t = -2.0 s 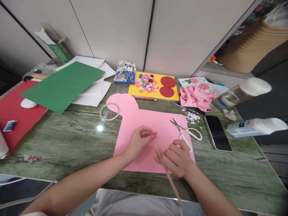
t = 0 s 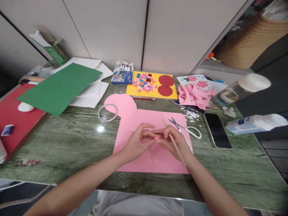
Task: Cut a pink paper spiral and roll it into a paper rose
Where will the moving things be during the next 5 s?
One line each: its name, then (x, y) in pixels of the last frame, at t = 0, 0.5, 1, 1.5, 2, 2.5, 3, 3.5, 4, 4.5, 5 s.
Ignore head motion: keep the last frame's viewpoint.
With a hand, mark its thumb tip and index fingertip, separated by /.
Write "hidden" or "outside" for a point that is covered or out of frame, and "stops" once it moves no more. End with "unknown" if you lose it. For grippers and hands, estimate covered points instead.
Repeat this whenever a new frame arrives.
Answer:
small pink paper rose: (157, 139) (157, 140) (156, 135) (156, 134) (155, 133) (156, 134) (157, 133) (156, 134) (154, 135) (154, 134) (151, 132)
thin wooden stick: (175, 144) (175, 145) (171, 141) (169, 141) (169, 138) (168, 138) (170, 137) stops
left hand: (157, 141)/(153, 129) (156, 143)/(155, 134) (157, 139)/(156, 132) (152, 139)/(154, 130) (152, 138)/(157, 135) (154, 139)/(156, 132) (155, 139)/(157, 133) (156, 138)/(157, 134) (156, 137)/(154, 133) (155, 135)/(153, 132) (153, 134)/(147, 128)
right hand: (157, 142)/(167, 140) (157, 143)/(165, 139) (155, 138)/(163, 137) (156, 137)/(165, 138) (155, 137)/(160, 135) (156, 135)/(162, 135) (155, 137)/(163, 133) (156, 138)/(160, 134) (155, 137)/(157, 134) (158, 132)/(158, 133) (157, 133)/(158, 134)

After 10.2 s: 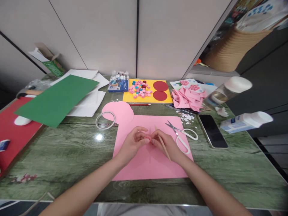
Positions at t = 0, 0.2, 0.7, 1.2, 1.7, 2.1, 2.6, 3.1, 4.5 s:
small pink paper rose: (148, 139) (151, 141) (152, 140) (151, 138) (151, 139) (151, 138) (152, 139) (154, 139) (155, 142)
thin wooden stick: (163, 143) (163, 144) hidden hidden hidden hidden (164, 146) (167, 146) (168, 148)
left hand: (150, 139)/(147, 132) (152, 143)/(149, 135) (152, 140)/(152, 137) (150, 138)/(148, 135) (150, 138)/(148, 135) (151, 140)/(149, 135) (152, 141)/(150, 136) (149, 143)/(151, 134) (149, 150)/(151, 138)

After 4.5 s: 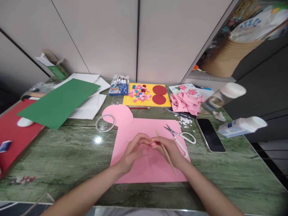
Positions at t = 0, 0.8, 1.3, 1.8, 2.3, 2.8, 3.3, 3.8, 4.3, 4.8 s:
small pink paper rose: (153, 145) (146, 138) (143, 138) (143, 136) (145, 140) (147, 138) (138, 97) (138, 94) hidden hidden
thin white tape roll: (105, 124) (105, 124) (105, 124) (105, 124) (105, 124) (105, 124) (105, 124) (103, 124) (100, 125) (149, 99)
left hand: (147, 152)/(149, 141) (146, 138)/(144, 136) (145, 140)/(139, 134) (143, 136)/(142, 134) (144, 140)/(142, 133) (146, 140)/(143, 134) (144, 96)/(139, 94) (137, 93)/(139, 91) (109, 129)/(112, 123) (147, 108)/(151, 106)

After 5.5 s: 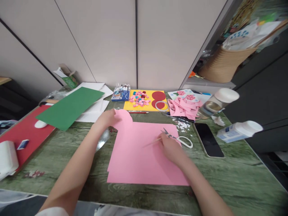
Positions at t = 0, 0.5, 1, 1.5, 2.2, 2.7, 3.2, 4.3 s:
thin wooden stick: (155, 142) (157, 121) stops
white-handled scissors: (175, 139) (173, 141) (174, 142) (177, 143) (172, 128) (182, 124) (170, 129) (159, 141)
pink paper circle: (122, 120) (122, 120) (121, 120) (120, 120) (124, 119) (129, 125) (136, 128) (132, 125)
left hand: (120, 119)/(115, 115) (121, 123)/(117, 118) (118, 122)/(115, 116) (117, 122)/(114, 118) (121, 116)/(119, 114) (125, 121)/(124, 118) (132, 122)/(132, 121) (129, 119)/(129, 118)
right hand: (162, 140)/(159, 138) (174, 144)/(176, 140) (180, 149)/(176, 142) (184, 147)/(179, 143) (174, 135)/(172, 127) (175, 132)/(176, 123) (168, 134)/(165, 132) (154, 146)/(153, 144)

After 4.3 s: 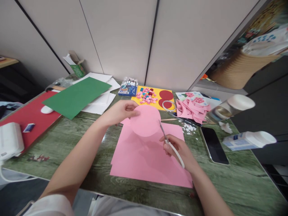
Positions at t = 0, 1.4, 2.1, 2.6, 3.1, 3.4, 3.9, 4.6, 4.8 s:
pink paper circle: (145, 121) (146, 123) (147, 125) (145, 125) (144, 125) (146, 128) stops
left hand: (141, 115)/(140, 114) (141, 116)/(142, 115) (142, 119)/(147, 110) (141, 116)/(147, 108) (140, 115)/(146, 107) (142, 118)/(150, 111) (142, 117)/(149, 110) (142, 117)/(149, 112) (143, 118)/(149, 113)

